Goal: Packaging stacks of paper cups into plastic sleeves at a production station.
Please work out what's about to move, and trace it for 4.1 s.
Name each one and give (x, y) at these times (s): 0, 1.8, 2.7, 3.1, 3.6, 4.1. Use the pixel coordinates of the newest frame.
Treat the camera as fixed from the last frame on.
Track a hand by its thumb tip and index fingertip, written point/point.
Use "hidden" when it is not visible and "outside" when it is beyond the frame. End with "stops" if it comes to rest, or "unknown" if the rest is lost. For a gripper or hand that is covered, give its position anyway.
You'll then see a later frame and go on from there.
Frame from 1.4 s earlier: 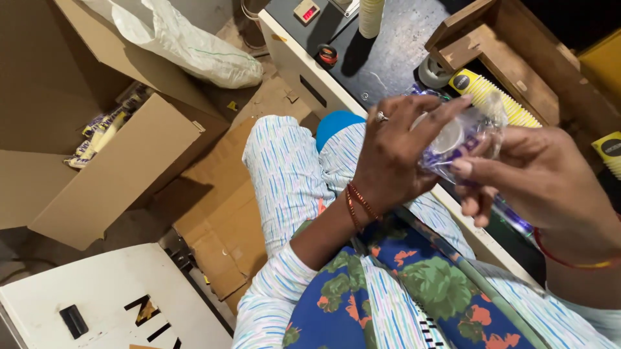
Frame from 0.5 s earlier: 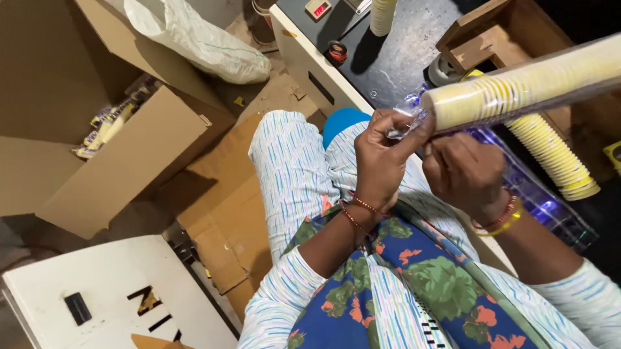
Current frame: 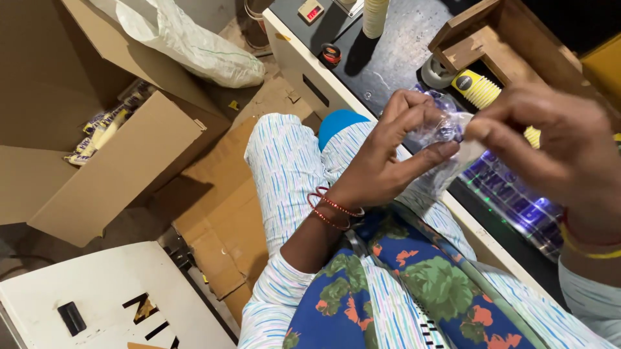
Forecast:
long stack of yellow paper cups: (500, 105) (500, 105) (546, 125) (576, 94) (556, 78) (564, 70)
left hand: (449, 154)/(441, 131) (216, 96)/(193, 91) (507, 95)/(524, 82) (516, 85)/(546, 71) (424, 116)/(422, 96) (434, 114)/(422, 98)

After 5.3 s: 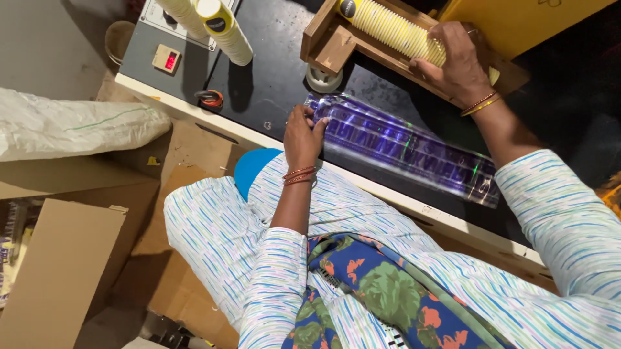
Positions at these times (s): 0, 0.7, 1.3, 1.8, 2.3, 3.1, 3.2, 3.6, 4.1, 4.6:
long stack of yellow paper cups: (412, 39) (423, 43) (418, 42) (432, 50) stops
clear plastic sleeve with purple print: hidden hidden hidden hidden (413, 150) (404, 156) (403, 156) (373, 183) (231, 193) (334, 183)
left hand: (326, 120)/(309, 113) (328, 119)/(312, 113) (327, 119)/(312, 113) (327, 119)/(313, 113) (322, 115)/(315, 115) (346, 141)/(339, 124) (345, 145)/(335, 123) (286, 190)/(257, 154) (167, 225)/(110, 210) (324, 207)/(294, 159)
right hand: (414, 63)/(434, 38) (503, 81)/(503, 72) (461, 90)/(485, 70) (401, 140)/(409, 132) (371, 161)/(384, 152) (385, 166)/(393, 147) (395, 168)/(405, 136) (424, 148)/(427, 124) (440, 136)/(442, 117) (350, 197)/(334, 160)

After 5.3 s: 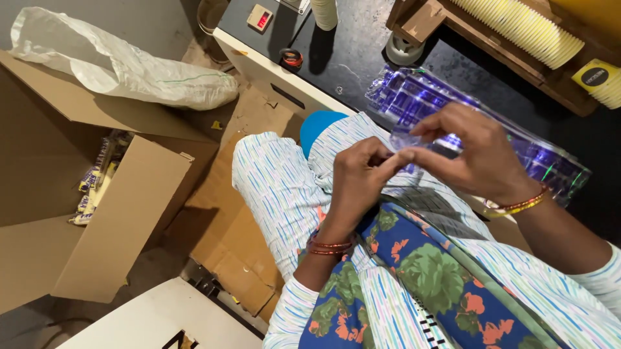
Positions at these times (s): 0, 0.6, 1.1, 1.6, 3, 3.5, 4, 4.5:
long stack of yellow paper cups: (514, 21) (514, 21) (507, 6) (479, 14) (390, 193) (385, 136) (496, 172) (481, 202)
clear plastic sleeve with purple print: (408, 145) (416, 143) (373, 124) (372, 131) (344, 143) (367, 147) (408, 170) (464, 173)
left hand: (407, 155)/(385, 167) (404, 141)/(407, 129) (325, 113)/(331, 116) (328, 119)/(336, 120) (375, 203)/(371, 201) (444, 203)/(451, 183) (411, 173)/(393, 134) (382, 152)/(384, 130)
right hand: (409, 150)/(419, 130) (417, 146)/(422, 148) (515, 49)/(547, 22) outside (424, 236)/(398, 185) (396, 165)/(387, 138) (424, 223)/(422, 238) (426, 114)/(410, 111)

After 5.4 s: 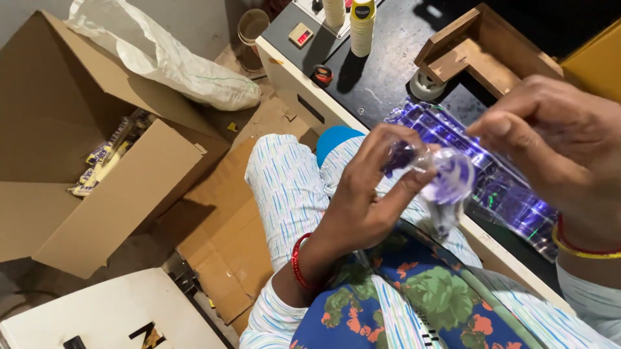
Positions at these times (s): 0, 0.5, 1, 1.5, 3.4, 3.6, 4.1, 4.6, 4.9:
long stack of yellow paper cups: (446, 189) (424, 218) (358, 188) hidden hidden hidden hidden hidden hidden
clear plastic sleeve with purple print: (446, 184) (421, 211) (356, 185) hidden hidden hidden hidden hidden hidden
long stack of yellow paper cups: hidden hidden hidden hidden outside outside (400, 114) (426, 132) (443, 139)
left hand: (430, 175)/(427, 159) (409, 180)/(405, 182) (376, 233)/(361, 193) (206, 121)/(182, 111) (379, 89)/(374, 71) (412, 69)/(405, 30) (394, 43)/(400, 23) (418, 72)/(438, 69) (425, 119)/(455, 131)
right hand: (476, 148)/(476, 152) (433, 172)/(428, 156) unknown

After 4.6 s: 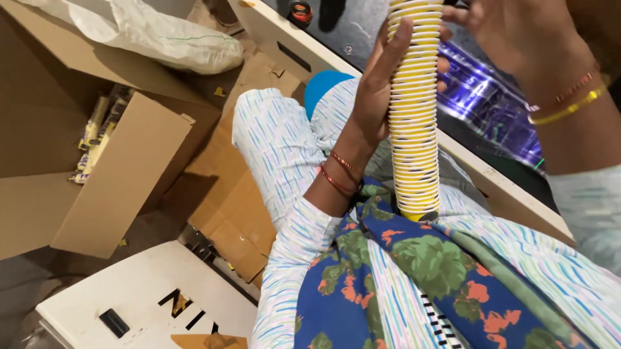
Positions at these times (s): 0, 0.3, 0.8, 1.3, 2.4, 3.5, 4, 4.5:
long stack of yellow paper cups: (414, 102) (437, 105) (462, 110) (498, 101) (570, 12) outside stops
short stack of yellow paper cups: hidden hidden hidden hidden hidden (620, 55) outside outside
clear plastic sleeve with purple print: hidden hidden hidden hidden hidden hidden (504, 141) (489, 118)
left hand: (398, 30)/(424, 20) (413, 86)/(449, 95) (417, 162)/(441, 164) (427, 156)/(454, 165) (404, 99)/(406, 85) (380, 87)/(377, 83) (387, 87)/(386, 82) (457, 119)/(451, 118)
right hand: outside outside/(498, 22) (557, 13)/(533, 43) (592, 28)/(565, 41) (593, 101)/outside (578, 81)/(614, 59) (513, 139)/(520, 129) (487, 114)/(486, 101)

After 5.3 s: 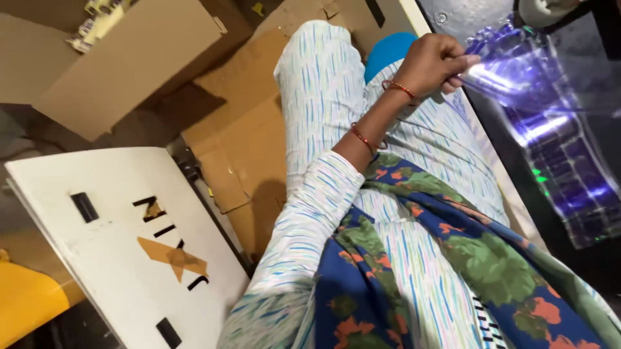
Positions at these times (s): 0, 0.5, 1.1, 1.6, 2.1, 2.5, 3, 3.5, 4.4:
clear plastic sleeve with purple print: (543, 97) (494, 75) (530, 78) (502, 83) (517, 70) (508, 75) (506, 75) (505, 77) (538, 70)
left hand: (470, 57)/(459, 63) (408, 55)/(401, 63) (441, 46)/(426, 59) (437, 71)/(434, 62) (445, 71)/(428, 69) (446, 70)/(429, 74) (449, 72)/(424, 77) (453, 90)/(437, 87) (457, 69)/(464, 54)

